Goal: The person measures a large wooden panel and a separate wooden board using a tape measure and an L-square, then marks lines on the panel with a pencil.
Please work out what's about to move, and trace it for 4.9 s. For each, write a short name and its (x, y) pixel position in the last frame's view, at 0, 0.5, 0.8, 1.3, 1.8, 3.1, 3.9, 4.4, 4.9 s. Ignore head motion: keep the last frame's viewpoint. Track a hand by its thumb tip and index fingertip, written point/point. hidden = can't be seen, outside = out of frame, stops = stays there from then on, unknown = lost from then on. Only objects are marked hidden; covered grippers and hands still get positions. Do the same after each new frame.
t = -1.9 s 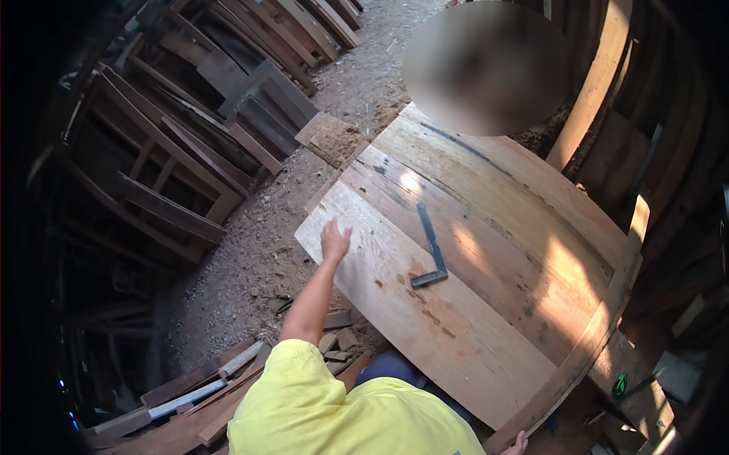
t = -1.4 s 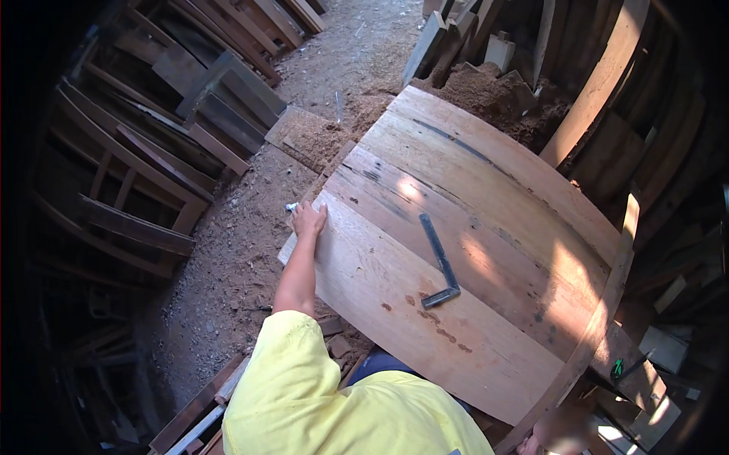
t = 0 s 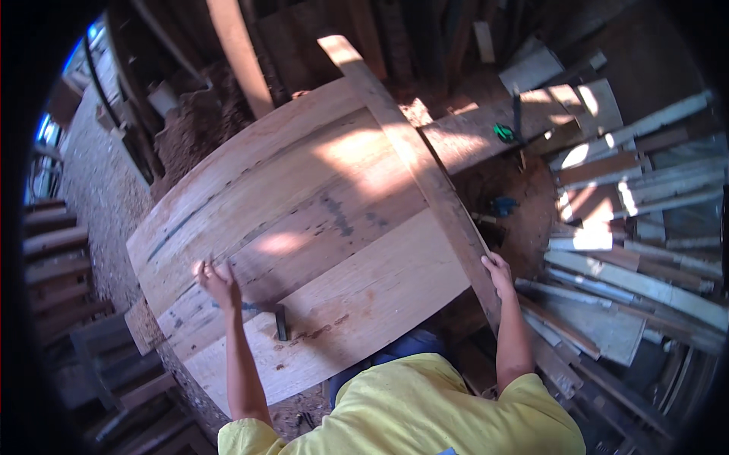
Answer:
long narrow wooden board: (440, 196) (428, 211) (434, 217) (428, 227) (425, 231) (421, 243) (428, 228) stops
left hand: (227, 262)/(210, 255) (377, 144)/(359, 120) (375, 134)/(361, 117) (357, 128)/(345, 126) (353, 123)/(338, 111) (343, 114)/(336, 117) (360, 118)/(347, 107) stops
right hand: (484, 259)/(486, 254) (473, 267)/(483, 267) (477, 271)/(485, 271) (477, 278)/(483, 283) stops

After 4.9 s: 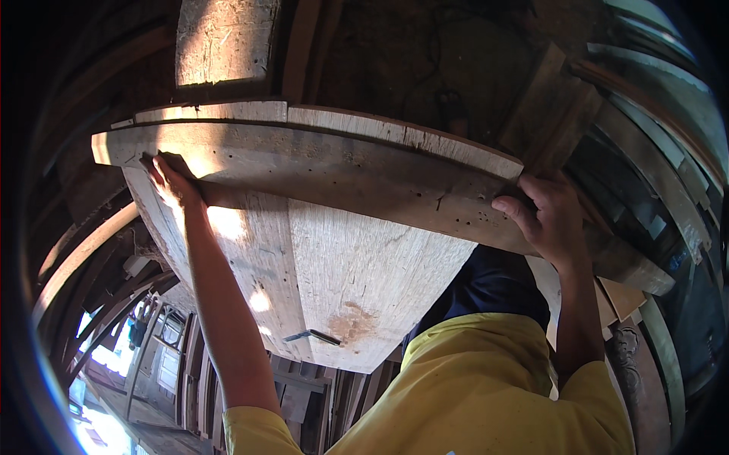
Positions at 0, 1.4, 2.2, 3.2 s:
long narrow wooden board: (338, 173) (338, 172) (353, 183) (353, 174)
right hand: (493, 205)/(518, 200) (494, 206)/(519, 202) (555, 224)/(600, 158) (531, 195)/(561, 144)

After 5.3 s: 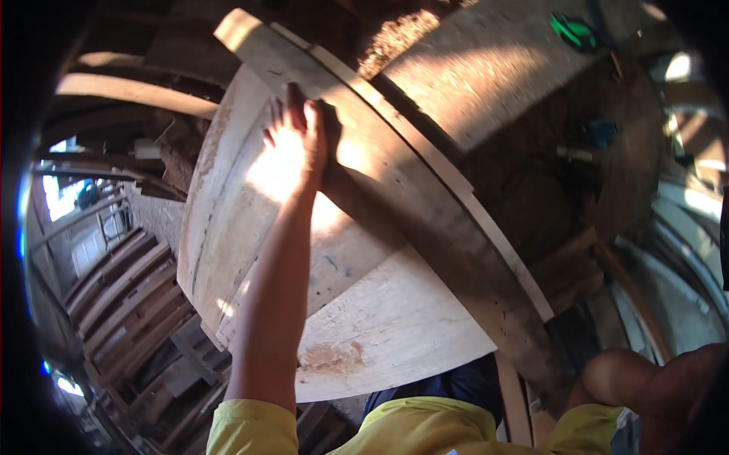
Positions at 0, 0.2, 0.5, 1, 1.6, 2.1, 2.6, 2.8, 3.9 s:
dark pencil: hidden hidden outside (296, 1) (310, 17) (385, 70) (479, 182) (465, 160) (299, 14)
left hand: (315, 101)/(290, 84) (329, 99)/(298, 81) stops

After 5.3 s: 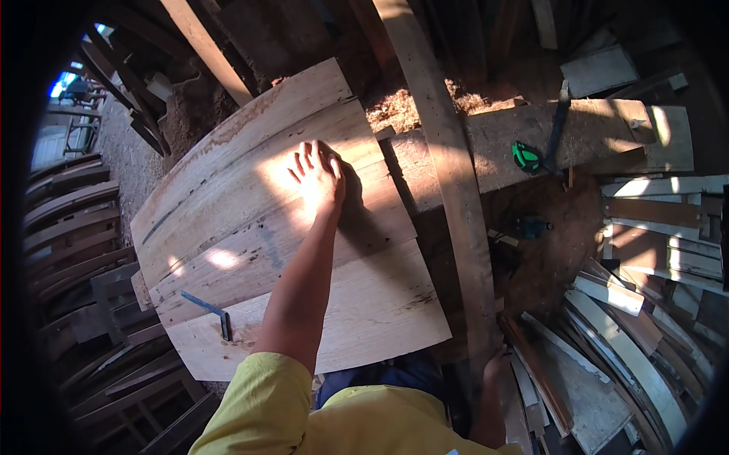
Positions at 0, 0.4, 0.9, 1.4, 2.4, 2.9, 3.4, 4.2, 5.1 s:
long narrow wooden board: (462, 210) (439, 140) stops
metal L-square: (212, 308) (212, 308) (212, 308) (212, 308) (214, 308) (207, 321) (227, 83) (333, 89) (335, 90)
dark pencil: hidden hidden hidden (441, 188) (410, 187) (439, 147) (441, 149) stops
left hand: (331, 159)/(313, 142) (328, 163)/(311, 144) (329, 165)/(313, 146) (343, 160)/(318, 142) (235, 303)/(215, 311) (205, 319)/(204, 321) (200, 109)/(206, 102) (318, 67)/(311, 63) (321, 66)/(313, 61)
right hand: (504, 343)/(498, 351) (542, 238)/(547, 230) (516, 156)/(516, 150) (431, 187)/(432, 173) (400, 184)/(398, 172) (430, 149)/(435, 134) (433, 154)/(437, 139) stops

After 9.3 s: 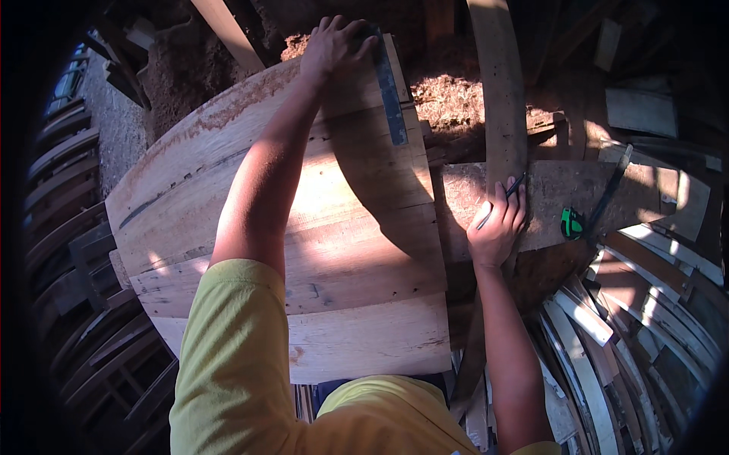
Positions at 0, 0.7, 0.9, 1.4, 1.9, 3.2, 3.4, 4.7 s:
metal L-square: (386, 77) (387, 79) (386, 80) (389, 82) (390, 85) (241, 125) (208, 255) (206, 324)
dark pencil: (500, 201) (500, 201) (500, 201) (499, 201) (498, 197) (501, 185) (496, 187) (501, 325)
left hand: (374, 39)/(365, 21) (373, 39)/(361, 20) (373, 39)/(360, 21) (373, 36)/(365, 19) (367, 32)/(359, 20) (205, 128)/(197, 118) (209, 282)/(210, 275) unknown
right hand: (488, 201)/(500, 183) (488, 201)/(498, 183) (488, 201)/(500, 184) (488, 201)/(499, 184) (484, 200)/(496, 182) (481, 185)/(491, 171) (490, 187)/(501, 171) (500, 321)/(498, 316)

